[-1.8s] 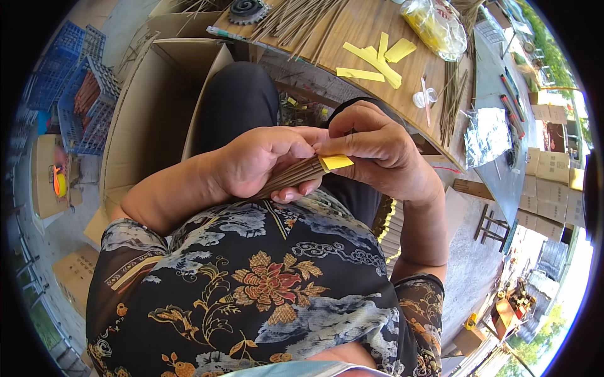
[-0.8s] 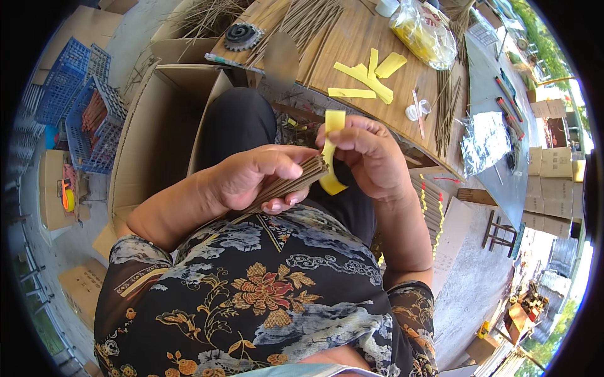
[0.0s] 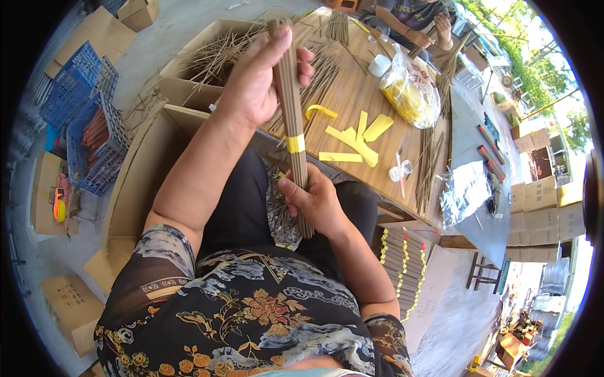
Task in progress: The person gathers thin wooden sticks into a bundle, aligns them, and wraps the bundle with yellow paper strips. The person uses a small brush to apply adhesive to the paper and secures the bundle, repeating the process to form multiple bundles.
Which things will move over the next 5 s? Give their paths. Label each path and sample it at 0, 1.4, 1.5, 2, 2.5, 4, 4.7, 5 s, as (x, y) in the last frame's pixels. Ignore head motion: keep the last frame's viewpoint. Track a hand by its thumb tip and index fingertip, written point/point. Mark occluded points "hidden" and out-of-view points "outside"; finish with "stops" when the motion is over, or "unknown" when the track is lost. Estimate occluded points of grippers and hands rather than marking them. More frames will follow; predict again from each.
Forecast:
bundle of thin wooden sticks: (294, 135) (312, 146) (314, 148) (313, 147) (312, 144) (306, 144) (299, 137) (286, 131)
yellow paper band: (295, 144) (309, 159) (309, 159) (309, 159) (309, 158) (304, 151) (299, 139) (280, 117)
left hand: (279, 35)/(303, 42) (329, 126)/(329, 133) (328, 125)/(328, 133) (328, 124)/(328, 132) (328, 123)/(328, 132) (306, 105)/(319, 125) (290, 92)/(307, 110) (256, 81)/(277, 91)
right hand: (279, 182)/(286, 180) (334, 72)/(341, 72) (336, 32)/(343, 23) (330, 85)/(331, 73) (331, 76)/(332, 74) (325, 100)/(317, 94) (308, 97)/(303, 94) (327, 117)/(330, 116)

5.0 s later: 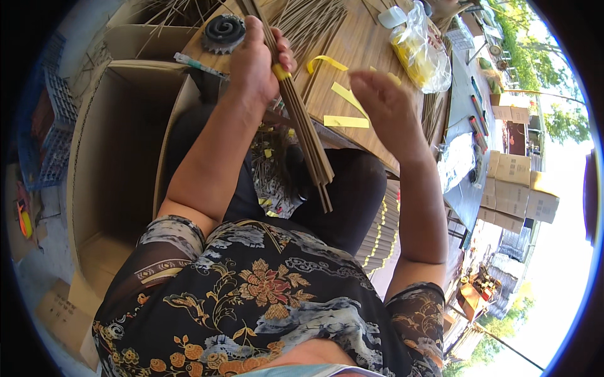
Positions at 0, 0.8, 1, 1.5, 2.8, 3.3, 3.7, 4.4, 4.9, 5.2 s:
bundle of thin wooden sticks: (288, 90) (275, 74) (276, 75) (278, 77) (272, 77) (273, 78) stops
yellow paper band: (280, 71) (266, 60) (268, 63) (275, 70) (272, 77) (273, 78) (274, 79) (275, 80) (275, 82) (277, 78)
few thin wooden sticks: (324, 196) (337, 178) (345, 188) (415, 141) hidden hidden hidden hidden hidden hidden
thin wooden stick: hidden hidden hidden hidden hidden (330, 24) (373, 27) (402, 56) (412, 49) (425, 55)
thin wooden stick: hidden hidden hidden hidden hidden (331, 26) (375, 25) (402, 53) (412, 42) (425, 53)
left hand: (249, 19)/(280, 34) (223, 15)/(255, 26) unknown
right hand: (357, 85)/(354, 80) (351, 205)/(346, 210) (362, 221)/(358, 227) (422, 188)/(411, 202) (300, 43)/(304, 48) (323, 29)/(322, 34) (368, 26)/(368, 23) (386, 58)/(385, 58) (367, 63)/(367, 64) (371, 62)/(368, 64)

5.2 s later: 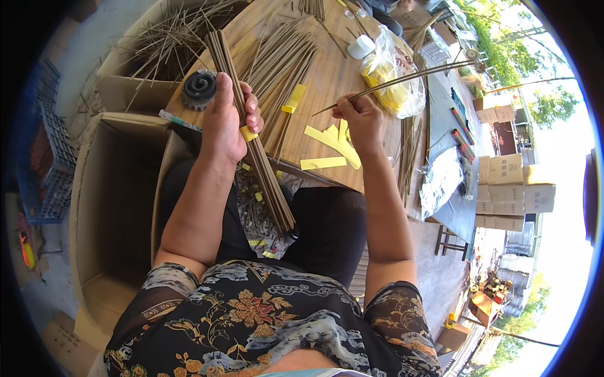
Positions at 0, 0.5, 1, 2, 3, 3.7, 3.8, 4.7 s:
bundle of thin wooden sticks: (249, 134) (263, 156) (285, 250) (300, 266) stops
yellow paper band: (249, 133) (259, 161) (283, 252) (299, 268) stops
thin wooden stick: (392, 83) (457, 152) (442, 219) (419, 206) (438, 213) (438, 248) (439, 242) (423, 220)
thin wooden stick: (392, 81) (457, 151) (443, 218) (419, 206) (439, 212) (424, 252) (436, 237) (395, 221)
left hand: (220, 74)/(247, 90) (312, 57)/(312, 108) (349, 190)/(327, 223) (371, 219)/(341, 242) (364, 218)/(339, 244) (365, 219)/(336, 246) (364, 220)/(336, 245) (360, 222)/(337, 245)
right hand: (340, 100)/(338, 102) (438, 145)/(429, 141) (389, 230)/(383, 222) (375, 221)/(372, 224) (377, 234)/(377, 235) (408, 252)/(404, 255) (399, 245)/(396, 244) (370, 233)/(373, 241)

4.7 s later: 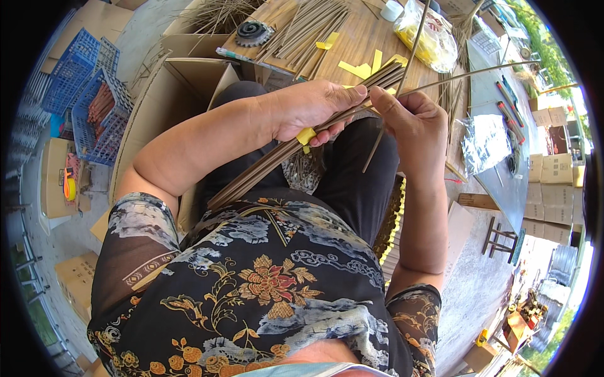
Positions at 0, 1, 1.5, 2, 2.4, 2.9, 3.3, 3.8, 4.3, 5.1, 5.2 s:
thin wooden stick: (429, 86) (419, 74) (412, 78) (415, 81) (405, 86) (395, 74) (397, 74) (397, 80) (394, 82) hidden hidden
thin wooden stick: (400, 87) (394, 84) (428, 64) (438, 68) (433, 63) (425, 82) (423, 96) (447, 75) (428, 69) (413, 77) (411, 80)
right hand: (375, 94)/(386, 115) (378, 89)/(379, 110) (423, 72)/(416, 73) (435, 69)/(432, 77) (439, 68)/(433, 69) (444, 99)/(429, 83) (427, 99)/(426, 93) (392, 96)/(395, 87) (379, 87)/(379, 95) (378, 90)/(380, 104) (377, 93)/(379, 106)

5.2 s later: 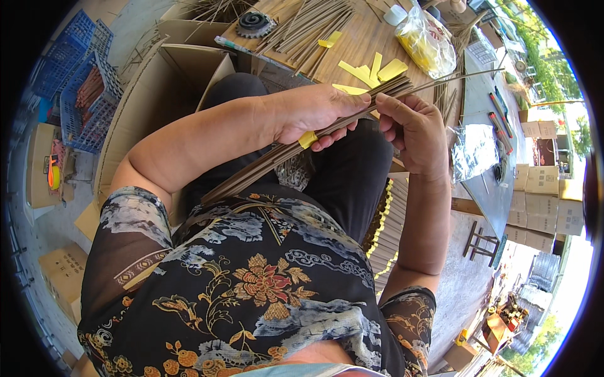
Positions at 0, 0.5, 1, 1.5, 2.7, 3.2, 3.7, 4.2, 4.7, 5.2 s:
bundle of thin wooden sticks: (309, 139) (312, 139) (312, 140) (310, 137) (321, 74) (310, 110) (303, 111) (293, 108) (292, 103) (285, 110)
yellow paper band: (308, 139) (312, 140) (312, 141) (310, 138) (321, 64) (314, 100) (298, 102) hidden hidden hidden
thin wooden stick: (417, 90) (417, 94) (415, 98) (431, 97) (263, 6) (250, 49) (266, 61) (370, 88) (352, 73) hidden
left hand: (373, 95)/(353, 129) (376, 95)/(356, 130) (375, 96)/(357, 130) (372, 95)/(354, 127) (355, 10)/(352, 29) (333, 43)/(333, 62) (326, 43)/(329, 67) (311, 44)/(316, 63) (307, 40)/(315, 61) (298, 40)/(300, 58)
right hand: (382, 98)/(383, 111) (385, 101)/(385, 113) (384, 105)/(381, 117) (388, 103)/(385, 114) (327, 84)/(340, 56) (311, 115)/(322, 103) (312, 116)/(321, 114) (352, 95)/(347, 92) (345, 87)/(329, 93) (298, 126)/(305, 141)

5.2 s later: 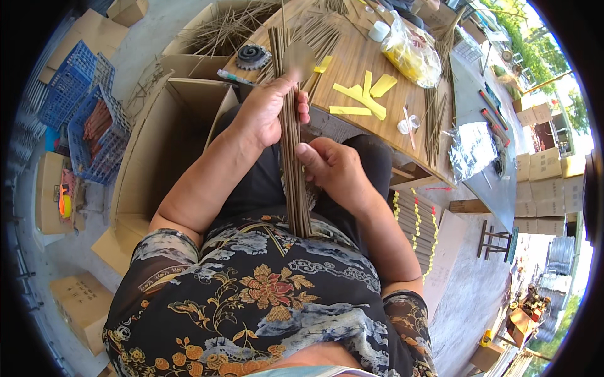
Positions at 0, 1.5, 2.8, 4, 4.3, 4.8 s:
bundle of thin wooden sticks: (291, 135) (310, 70) (360, 31) (321, 86) (319, 91) (319, 92)
flat yellow paper strip: (350, 110) (367, 86) stops
left hand: (296, 70)/(299, 86) (310, 14)/(311, 24) (380, 34)/(373, 41) (331, 51)/(328, 59) stops
right hand: (303, 148)/(311, 162) (364, 89)/(369, 87) (405, 41)/(411, 36) (309, 105)/(312, 116) (309, 110)/(314, 120) (306, 112)/(311, 122)

